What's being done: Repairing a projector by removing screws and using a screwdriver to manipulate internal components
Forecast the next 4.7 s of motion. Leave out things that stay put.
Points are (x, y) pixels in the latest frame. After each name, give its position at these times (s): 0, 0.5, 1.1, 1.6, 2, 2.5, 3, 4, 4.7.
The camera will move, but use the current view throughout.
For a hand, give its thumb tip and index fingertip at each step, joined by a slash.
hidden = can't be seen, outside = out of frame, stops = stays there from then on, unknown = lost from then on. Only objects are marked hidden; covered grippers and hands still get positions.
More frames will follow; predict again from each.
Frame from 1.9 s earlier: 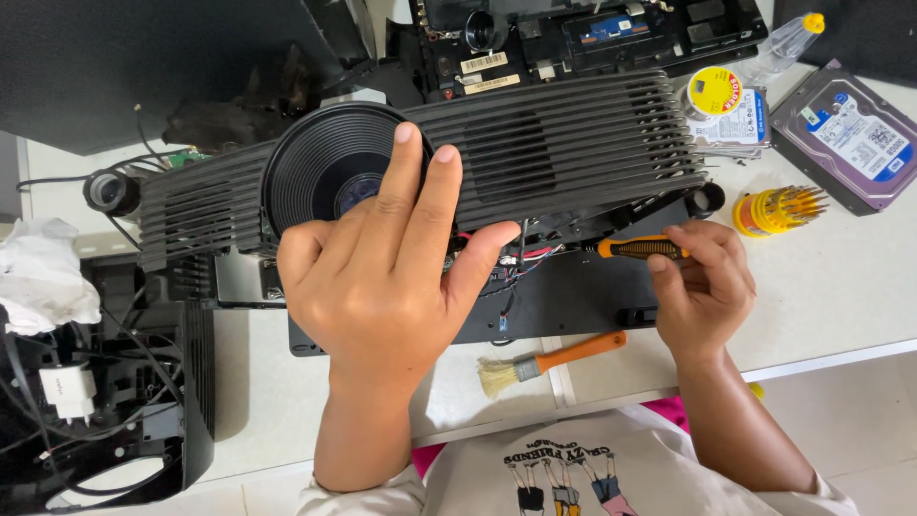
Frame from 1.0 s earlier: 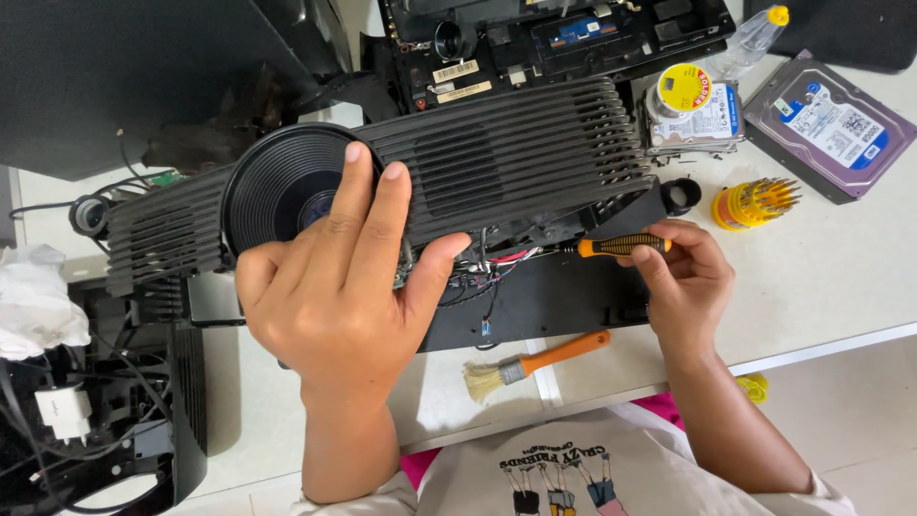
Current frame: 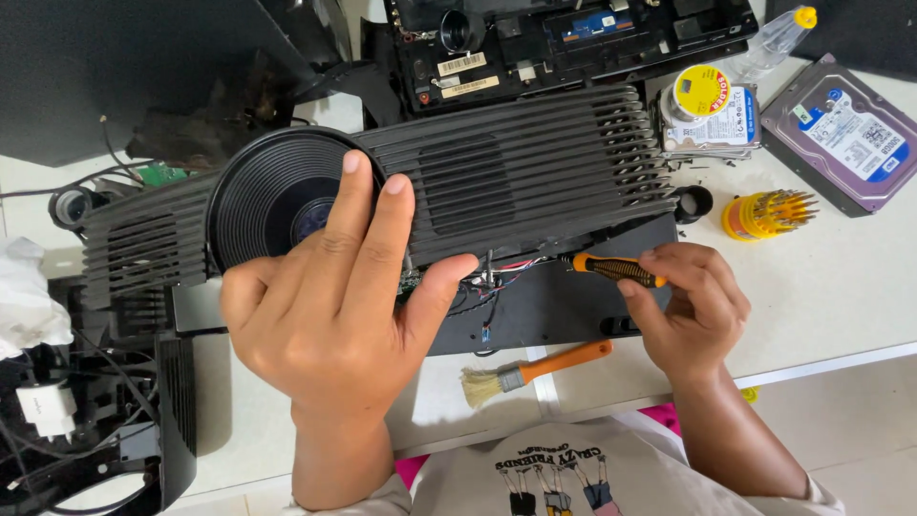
black projector with open casing: (387, 208) (384, 210) (387, 216) (387, 215) (384, 217) (382, 216) (386, 216) (374, 225) (377, 224)
orange and black screwdriver: (608, 267) (604, 268) (589, 273) (566, 269) (561, 270) (568, 271) (581, 275) (585, 275) (579, 281)
right hand: (626, 280)/(647, 264) (620, 274)/(640, 259) (599, 281)/(618, 271) (568, 286)/(578, 257) (587, 278)/(584, 267) (598, 290)/(596, 280) (595, 300)/(611, 289) (606, 291)/(631, 284) (591, 312)/(612, 298)

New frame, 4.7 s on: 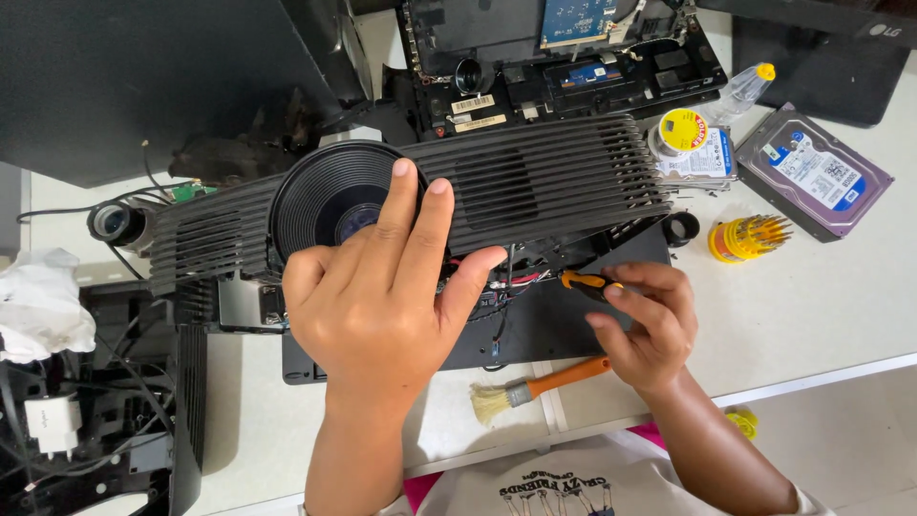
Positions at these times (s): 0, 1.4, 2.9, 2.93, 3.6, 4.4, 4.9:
orange and black screwdriver: (585, 282) (583, 278) (632, 286) (637, 286) (654, 303) (701, 335) (674, 404)
small silver screw: hidden hidden hidden hidden (580, 341) (612, 368) (609, 384)
left hand: (498, 250)/(438, 187) (500, 247)/(442, 186) (580, 355)/(587, 316) (587, 359)/(606, 328) (588, 359)/(593, 322) (601, 381)/(602, 368) (627, 406)/(613, 383)
right hand: (596, 310)/(615, 296) (588, 294)/(613, 284) (672, 284)/(681, 259) (675, 285)/(684, 259) (694, 305)/(708, 275) (724, 334)/(726, 318) (620, 386)/(624, 376)

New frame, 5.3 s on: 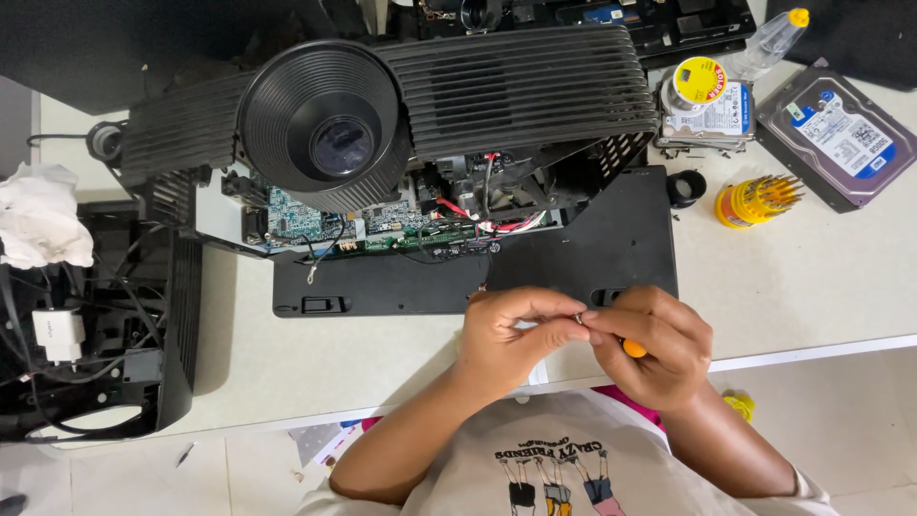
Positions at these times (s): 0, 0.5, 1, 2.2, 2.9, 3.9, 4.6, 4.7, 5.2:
black projector with open casing: (394, 143) (394, 143) (394, 143) (394, 143) (395, 130) (400, 127) (407, 137) (423, 145) (442, 153)
orange and black screwdriver: (635, 345) (634, 334) (614, 318) (615, 244) (591, 224) (590, 214) (602, 205) (603, 201) (615, 196)
small silver screw: (579, 317) (584, 309) (568, 299) (556, 273) stops
left hand: (590, 329)/(581, 308) (584, 314)/(584, 295) (560, 298)/(566, 265) (530, 268)/(506, 215) (520, 225)/(516, 224) (447, 114)/(485, 54) (462, 189)/(412, 102) (274, 194)/(222, 109) (233, 268)/(265, 211)
right hand: (591, 319)/(584, 316) (590, 306)/(589, 298) (576, 297)/(577, 290) (580, 243)/(592, 207) (570, 217)/(594, 223) (571, 213)/(606, 220) (584, 204)/(617, 221) (579, 203)/(622, 220) (598, 194)/(622, 208)

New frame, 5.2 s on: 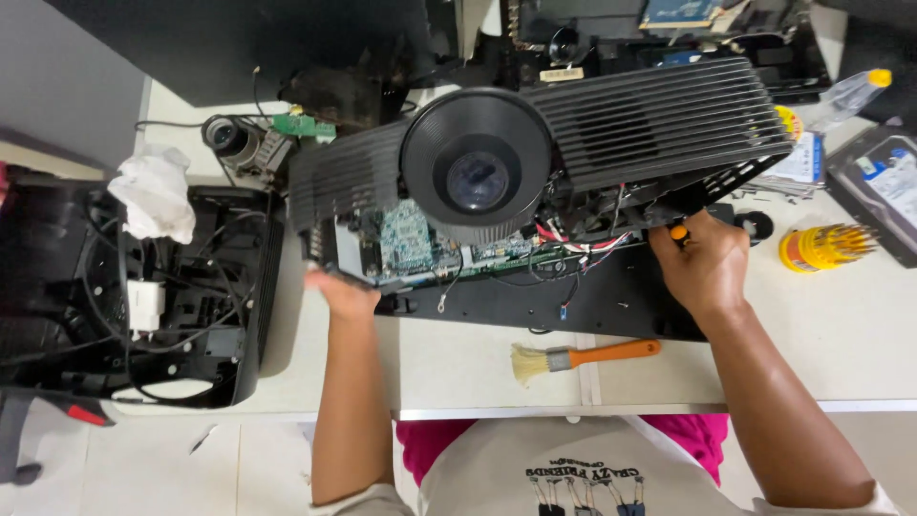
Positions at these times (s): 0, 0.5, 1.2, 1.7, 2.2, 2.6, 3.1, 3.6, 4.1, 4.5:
black projector with open casing: (533, 175) (570, 169) (593, 128) (598, 114) (594, 109) (592, 108) (599, 112) (588, 111) stops
orange and black screwdriver: (679, 231) (732, 184) (714, 225) (580, 254) (579, 249) (563, 244) (540, 240) (573, 240) (571, 245) (558, 239)
left hand: (315, 262)/(347, 213) (410, 310)/(361, 267) (468, 286)/(442, 242) (500, 268)/(447, 241) (479, 262)/(442, 225) (485, 265)/(449, 206) (500, 272)/(442, 185) (492, 267)/(459, 206) (491, 272)/(454, 203) (491, 267)/(452, 198)
right hand: (663, 227)/(686, 242) (716, 183)/(742, 194) (713, 233)/(750, 201) (565, 272)/(599, 258) (561, 266)/(599, 253) (552, 261)/(578, 262) (528, 272)/(534, 278) (556, 251)/(582, 244) (553, 254)/(578, 249) (540, 247)/(560, 237)

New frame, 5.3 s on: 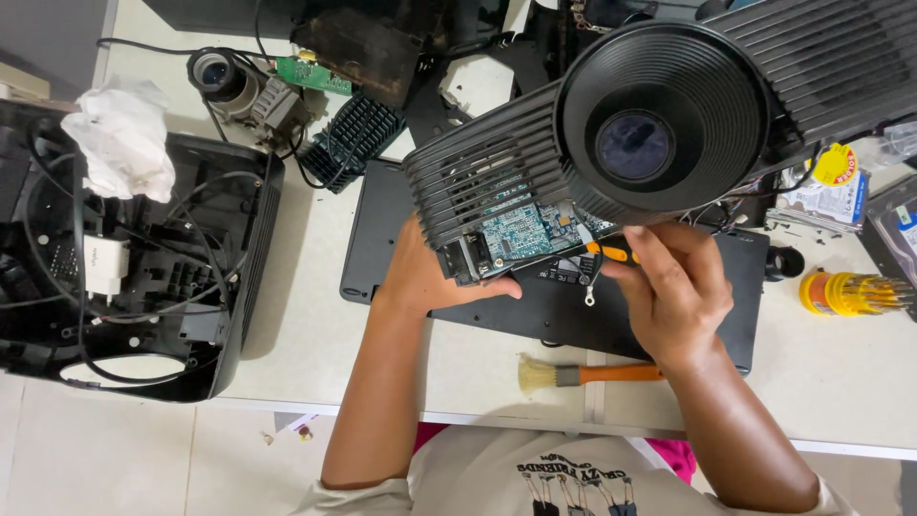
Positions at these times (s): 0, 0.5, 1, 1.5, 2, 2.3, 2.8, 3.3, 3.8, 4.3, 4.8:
left hand: (523, 288)/(496, 204) (520, 288)/(492, 207) (520, 287)/(491, 207) (519, 291)/(472, 185) (518, 293)/(476, 190) (440, 297)/(425, 172) (440, 209)/(455, 173) (443, 210)/(458, 175) (442, 212)/(463, 190) (444, 216)/(467, 204) (450, 211)/(471, 183)
right hand: (604, 260)/(632, 223) (595, 264)/(625, 238) (605, 260)/(620, 246) (604, 268)/(630, 248) (604, 277)/(633, 262) (637, 253)/(637, 259) (609, 267)/(618, 255) (610, 265)/(621, 258) (615, 264)/(630, 256) stops

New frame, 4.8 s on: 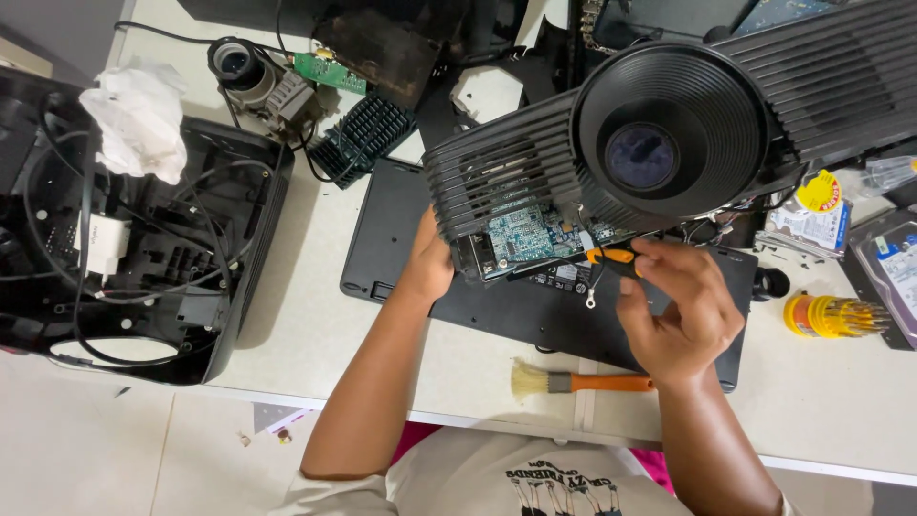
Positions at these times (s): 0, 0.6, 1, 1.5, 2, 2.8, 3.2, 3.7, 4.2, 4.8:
black projector with open casing: (685, 140) (686, 143) (684, 141) (685, 139) (683, 139) (681, 141) (676, 141) (673, 143) (668, 144) (664, 144)
left hand: (459, 213)/(481, 187) (456, 218)/(478, 200) (457, 221)/(476, 195) (458, 225)/(475, 194) (460, 230)/(474, 201) (457, 234)/(470, 206) (456, 235)/(464, 202) (450, 231)/(458, 201) stops

